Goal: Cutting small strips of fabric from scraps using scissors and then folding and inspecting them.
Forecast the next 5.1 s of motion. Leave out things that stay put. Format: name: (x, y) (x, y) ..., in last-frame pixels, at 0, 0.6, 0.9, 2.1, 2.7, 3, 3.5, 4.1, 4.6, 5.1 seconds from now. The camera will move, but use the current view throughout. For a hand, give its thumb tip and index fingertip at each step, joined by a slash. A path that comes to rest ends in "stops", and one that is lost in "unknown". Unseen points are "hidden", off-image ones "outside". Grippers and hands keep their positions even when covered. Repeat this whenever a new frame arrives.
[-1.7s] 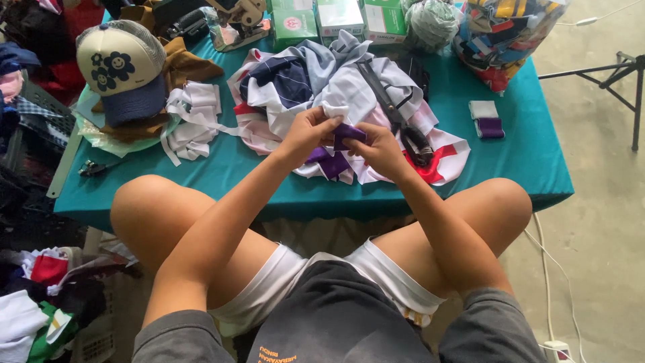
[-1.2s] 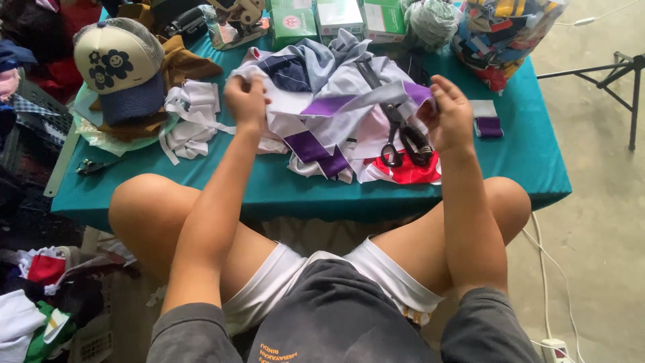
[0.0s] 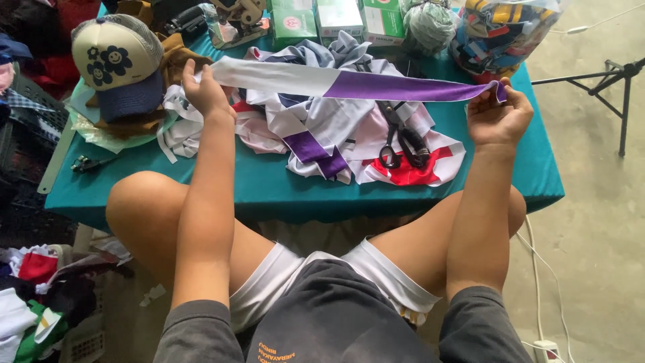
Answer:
white and purple fabric strip: (345, 85) (355, 77) (373, 88) (375, 107) (360, 136) (360, 123) (366, 134) (372, 115) (390, 100) (387, 122)
left hand: (203, 69)/(190, 60) (204, 64)/(210, 43) (233, 64)/(234, 51) (267, 86)/(255, 68) (361, 129)/(345, 144) (365, 118)/(366, 125) (358, 117)/(365, 110) (317, 99)/(319, 86) (269, 89)/(267, 81) (300, 49)/(301, 42)
right hand: (504, 90)/(503, 80) (525, 97)/(529, 73) (531, 88)/(538, 82) (513, 86)/(510, 89) (375, 118)/(375, 110) (352, 128)/(359, 118) (379, 113)/(379, 110) (455, 82)/(447, 85) (558, 100)/(549, 92) (501, 89)/(498, 85)

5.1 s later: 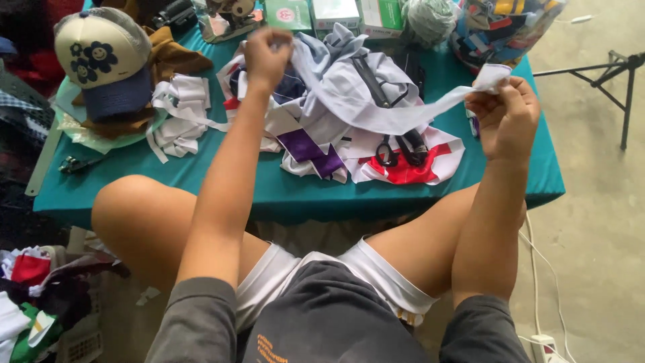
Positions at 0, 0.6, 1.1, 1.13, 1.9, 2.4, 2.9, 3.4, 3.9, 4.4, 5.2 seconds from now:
white and purple fabric strip: (383, 120) (354, 93) (353, 120) (351, 123) (343, 115) (340, 116) (332, 112) (324, 107) (345, 134) stops
left hand: (292, 42)/(292, 34) (349, 147)/(349, 109) (367, 152)/(354, 152) (365, 153)/(349, 155) (356, 141)/(356, 143) (369, 167)/(365, 140) (357, 162)/(362, 134) (354, 133)/(359, 136) (352, 121)/(355, 122) (353, 125)/(352, 118) (350, 129)/(347, 117)
right hand: (503, 86)/(500, 81) (397, 122)/(396, 123) (377, 114)/(371, 122) (372, 117)/(367, 124) (355, 125)/(353, 134) (356, 128)/(357, 135) (355, 159)/(351, 163) (353, 141)/(350, 135) (361, 127)/(359, 130) (362, 124)/(357, 126) (358, 128)/(357, 120)

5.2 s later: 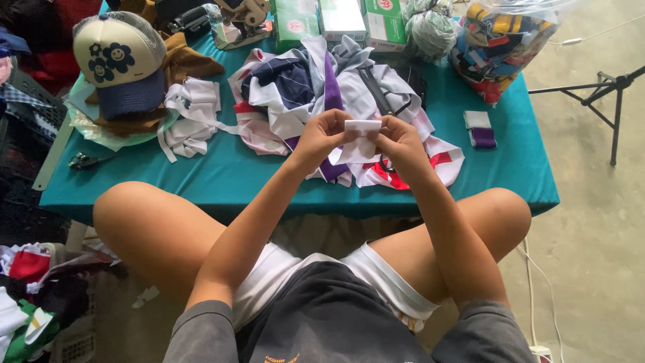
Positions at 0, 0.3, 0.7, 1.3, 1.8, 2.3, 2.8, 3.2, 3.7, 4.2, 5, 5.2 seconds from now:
white and purple fabric strip: (359, 139) (361, 139) (360, 138) (362, 135) (360, 133) (354, 130) (351, 132) (348, 130) (350, 127) (352, 131) (356, 124) (355, 125)
left hand: (360, 134)/(358, 123) (354, 132)/(359, 126) (359, 123)/(357, 117) (365, 125)/(366, 122) (363, 122)/(364, 119) (354, 119)/(354, 117) (351, 120)/(355, 118) (348, 118)/(353, 116) (353, 128)/(349, 109) (346, 128)/(352, 124) (364, 125)/(357, 111) (359, 123)/(358, 105)
right hand: (368, 133)/(367, 126) (380, 137)/(367, 126) (373, 132)/(368, 123) (375, 126)/(373, 120) (373, 124)/(371, 120) (371, 126)/(376, 112) (363, 126)/(355, 119) (361, 133)/(359, 132) (360, 133)/(359, 125) (373, 123)/(365, 119) (364, 128)/(368, 113) (360, 131)/(358, 125)

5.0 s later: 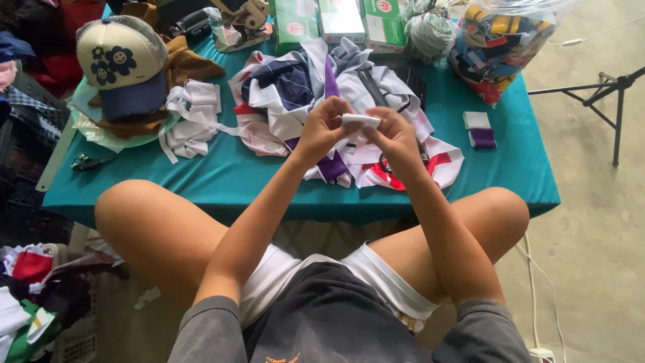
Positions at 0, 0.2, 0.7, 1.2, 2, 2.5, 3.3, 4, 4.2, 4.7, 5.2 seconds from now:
left hand: (363, 125)/(356, 111) (358, 123)/(356, 105) (336, 102)/(353, 117) (336, 104)/(348, 113) (352, 124)/(354, 119) (358, 126)/(356, 119) (341, 112)/(353, 119) (354, 127)/(354, 119) (346, 122)/(354, 114) (358, 135)/(357, 124) (350, 121)/(354, 118)
right hand: (363, 128)/(366, 113) (358, 131)/(357, 125) (360, 128)/(354, 122) (357, 136)/(351, 128) (361, 134)/(355, 131) (358, 131)/(355, 126) (362, 131)/(353, 121) (361, 133)/(357, 124) (369, 130)/(360, 120) (364, 129)/(365, 111) (362, 127)/(361, 122)

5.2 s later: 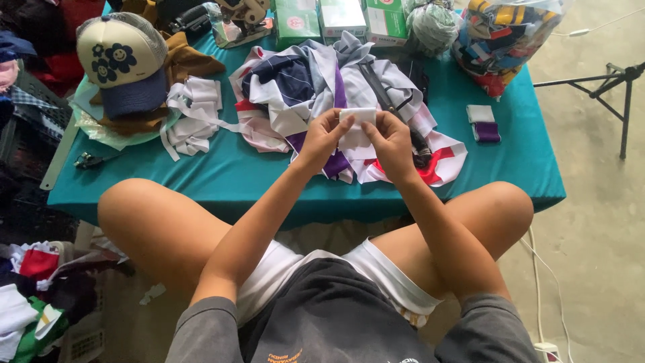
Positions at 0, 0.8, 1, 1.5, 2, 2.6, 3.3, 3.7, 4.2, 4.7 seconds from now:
white and purple fabric strip: (357, 124) (349, 136) (348, 135) (357, 132) (350, 131) (352, 126) (351, 127) (352, 127) (349, 123) (343, 120)
left hand: (350, 117)/(353, 115) (339, 109)/(346, 116) (333, 106)/(349, 118) (352, 120)/(354, 127) (352, 123)/(351, 119) (343, 129)/(346, 119) (356, 131)/(356, 123) (354, 120)/(353, 115) (348, 111)/(350, 109) (340, 107)/(341, 104)
right hand: (362, 123)/(361, 119) (351, 135)/(351, 129) (352, 134)/(353, 129) (353, 132)/(356, 127) (358, 129)/(357, 124) (360, 129)/(359, 123) (359, 128)/(362, 113) (366, 121)/(363, 114) (351, 136)/(375, 93) (400, 129)/(402, 98)

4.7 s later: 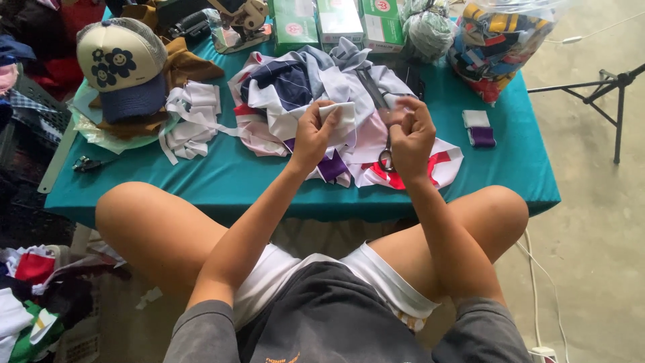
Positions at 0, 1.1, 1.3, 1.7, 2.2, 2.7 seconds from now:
white and purple fabric strip: (341, 123) (345, 125) (347, 133) (350, 125) (354, 121) (351, 119)
left hand: (338, 111)/(339, 107) (345, 117)/(344, 110) (345, 128)/(342, 119) (337, 126)/(345, 123) (349, 119)/(349, 110) (345, 112)/(344, 106)
right hand: (397, 132)/(399, 102) (352, 131)/(351, 125) (353, 133)/(354, 128) (372, 116)/(362, 109) (364, 119)/(373, 92) (357, 135)/(372, 91)

